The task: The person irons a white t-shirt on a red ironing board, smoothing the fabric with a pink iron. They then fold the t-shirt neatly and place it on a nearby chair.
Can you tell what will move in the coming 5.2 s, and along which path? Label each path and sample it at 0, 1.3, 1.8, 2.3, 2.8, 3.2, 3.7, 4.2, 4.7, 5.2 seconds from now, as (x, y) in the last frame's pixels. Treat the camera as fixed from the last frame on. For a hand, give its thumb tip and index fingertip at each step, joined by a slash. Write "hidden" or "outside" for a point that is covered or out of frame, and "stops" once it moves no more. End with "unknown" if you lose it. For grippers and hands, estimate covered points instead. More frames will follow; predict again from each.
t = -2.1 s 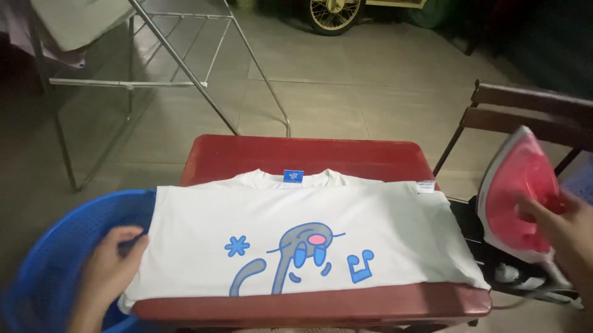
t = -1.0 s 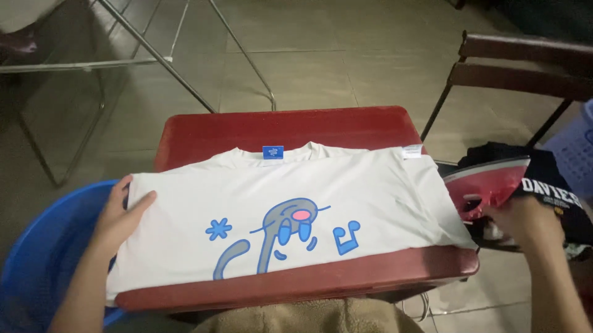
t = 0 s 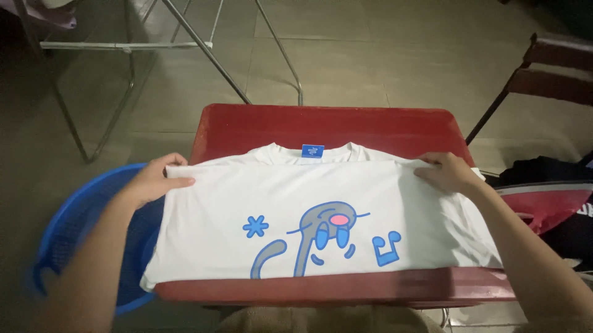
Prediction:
white t-shirt with blue print: (320, 217) (319, 159) (323, 206) (326, 199) (325, 191) (319, 193) (323, 204) (326, 208) (325, 206) (322, 195)
left hand: (191, 183)/(187, 171) (158, 191)/(164, 176) (177, 214)/(181, 204) (202, 172)/(187, 163) (198, 152)/(197, 151) (191, 197)/(154, 161) (182, 240)/(173, 215) (220, 204)/(216, 190) (200, 200)/(191, 202) (336, 228)/(330, 199)
right hand: (413, 171)/(416, 160) (508, 184)/(504, 188) (498, 230)/(494, 235) (449, 173)/(456, 165) (441, 147)/(447, 142) (464, 193)/(477, 178) (474, 230)/(494, 244) (443, 203)/(443, 186) (461, 190)/(462, 189) (329, 227)/(330, 196)

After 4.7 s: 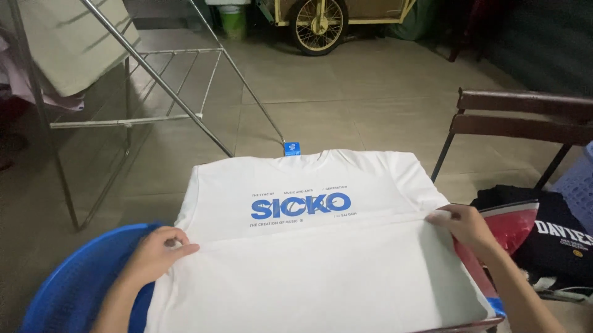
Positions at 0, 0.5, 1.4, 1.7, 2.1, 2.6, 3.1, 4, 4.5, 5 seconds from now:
pink clothes iron: (508, 225) (508, 225) (508, 225) (508, 225) (502, 219) (465, 254) (452, 248) (459, 259) (461, 267) (465, 278)
left hand: (195, 248)/(187, 250) (323, 261)/(316, 235) (214, 286)/(204, 258) (285, 258)/(284, 237) (401, 257)/(392, 227) (420, 245)/(412, 218) (418, 243)/(408, 216) (416, 243)/(410, 220) stops
right hand: (429, 217)/(431, 216) (317, 263)/(317, 234) (461, 272)/(473, 248) (509, 241)/(545, 246) (502, 221)/(509, 228) (438, 238)/(470, 244) (433, 232)/(463, 233) (440, 239)/(470, 245) (442, 243)/(471, 246) (439, 253)/(467, 255)

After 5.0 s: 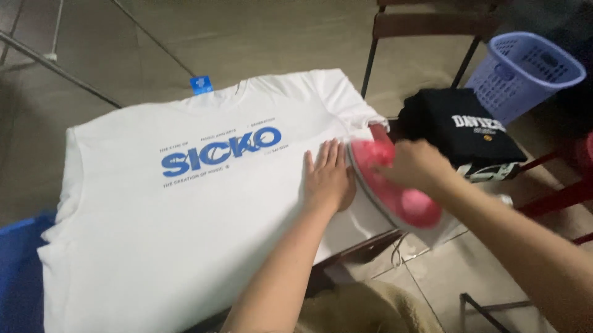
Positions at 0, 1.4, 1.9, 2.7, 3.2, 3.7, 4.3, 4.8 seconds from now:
pink clothes iron: (396, 185) (402, 175) (375, 187) (387, 189) (438, 180) (366, 216) (364, 221) (359, 224)
left hand: (349, 166)/(341, 145) (277, 178)/(273, 152) (324, 191)/(309, 160) (326, 193)/(311, 161) (255, 192)/(245, 167) (249, 191)/(240, 167) stops
right hand: (371, 168)/(397, 164) (374, 158)/(401, 166) (351, 170)/(381, 170) (361, 173)/(389, 174) (408, 160)/(441, 168) (348, 228)/(377, 201) (349, 234)/(369, 203) (345, 244)/(371, 218)

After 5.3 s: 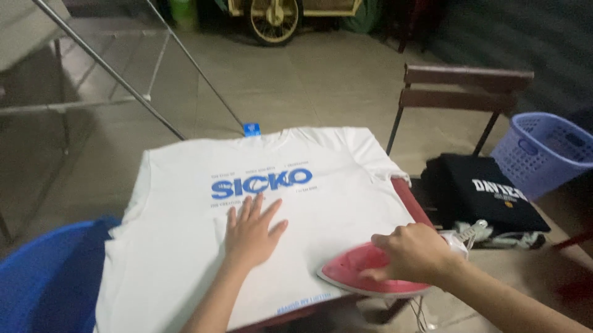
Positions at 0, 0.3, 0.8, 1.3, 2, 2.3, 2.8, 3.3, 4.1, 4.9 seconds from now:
pink clothes iron: (378, 270) (380, 222) (381, 215) (375, 217) (362, 232) (372, 241) (410, 236) (355, 237) (351, 207) (343, 199)
left hand: (286, 222)/(279, 200) (285, 220)/(279, 199) (285, 219)/(279, 199) (286, 220)/(279, 199) (286, 219)/(280, 198) (284, 219)/(277, 198) (282, 219)/(276, 199) (280, 221)/(273, 198) (275, 217)/(272, 197) (237, 223)/(243, 206)
right hand: (363, 279)/(390, 251) (349, 205)/(381, 209) (355, 195)/(380, 204) (356, 219)/(379, 207) (338, 206)/(369, 215) (351, 218)/(367, 217) (388, 208)/(426, 212) (333, 241)/(361, 222) (329, 204)/(353, 197) (322, 192)/(340, 181)

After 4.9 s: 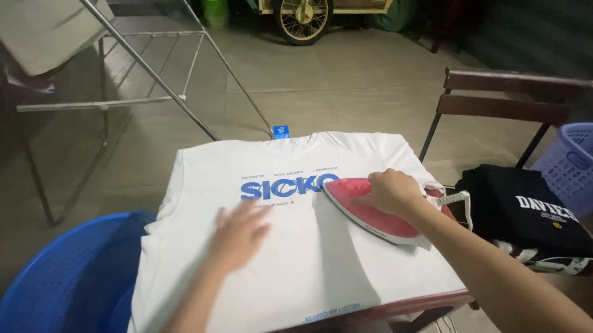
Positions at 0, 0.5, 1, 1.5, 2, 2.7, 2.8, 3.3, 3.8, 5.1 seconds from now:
pink clothes iron: (375, 209) (380, 276) (390, 293) (384, 296) (431, 308) (374, 270) (367, 250) (346, 255) (338, 277) (285, 318)
left hand: (266, 226)/(272, 209) (214, 236)/(216, 218) (210, 238)/(212, 219) (210, 237)/(210, 219) (210, 239)/(212, 218) (211, 234)/(214, 216) (211, 235)/(213, 216) (209, 235)/(212, 217) (207, 236)/(212, 217) (144, 311)/(162, 285)
right hand: (354, 200)/(373, 190) (377, 297)/(385, 263) (379, 316)/(398, 278) (372, 323)/(387, 284) (406, 287)/(436, 299) (350, 249)/(380, 248) (340, 226)/(371, 233) (346, 248)/(333, 232) (302, 278)/(334, 254) outside/(287, 300)

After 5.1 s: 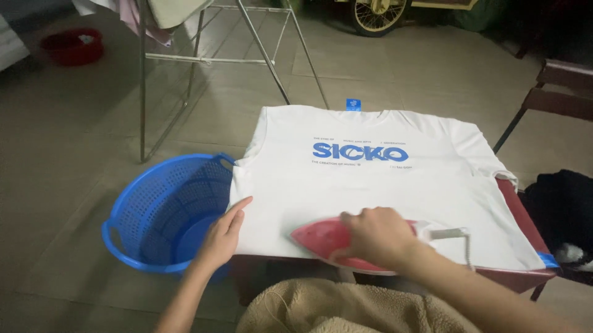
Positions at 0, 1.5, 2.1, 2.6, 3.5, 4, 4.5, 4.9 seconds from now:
pink clothes iron: (350, 244) (388, 202) (347, 180) (317, 172) (371, 228) (352, 225) (384, 259) (418, 218)
left hand: (241, 212)/(252, 199) (240, 214)/(248, 199) (240, 214)/(239, 193) (253, 185)/(240, 163) (290, 182)/(289, 167) (284, 182)/(285, 167) stops
right hand: (328, 261)/(353, 231) (374, 215)/(395, 194) (325, 178)/(349, 169) (290, 162)/(318, 157) (352, 230)/(365, 213) (341, 236)/(349, 212) (373, 273)/(385, 245) (390, 197)/(411, 211)

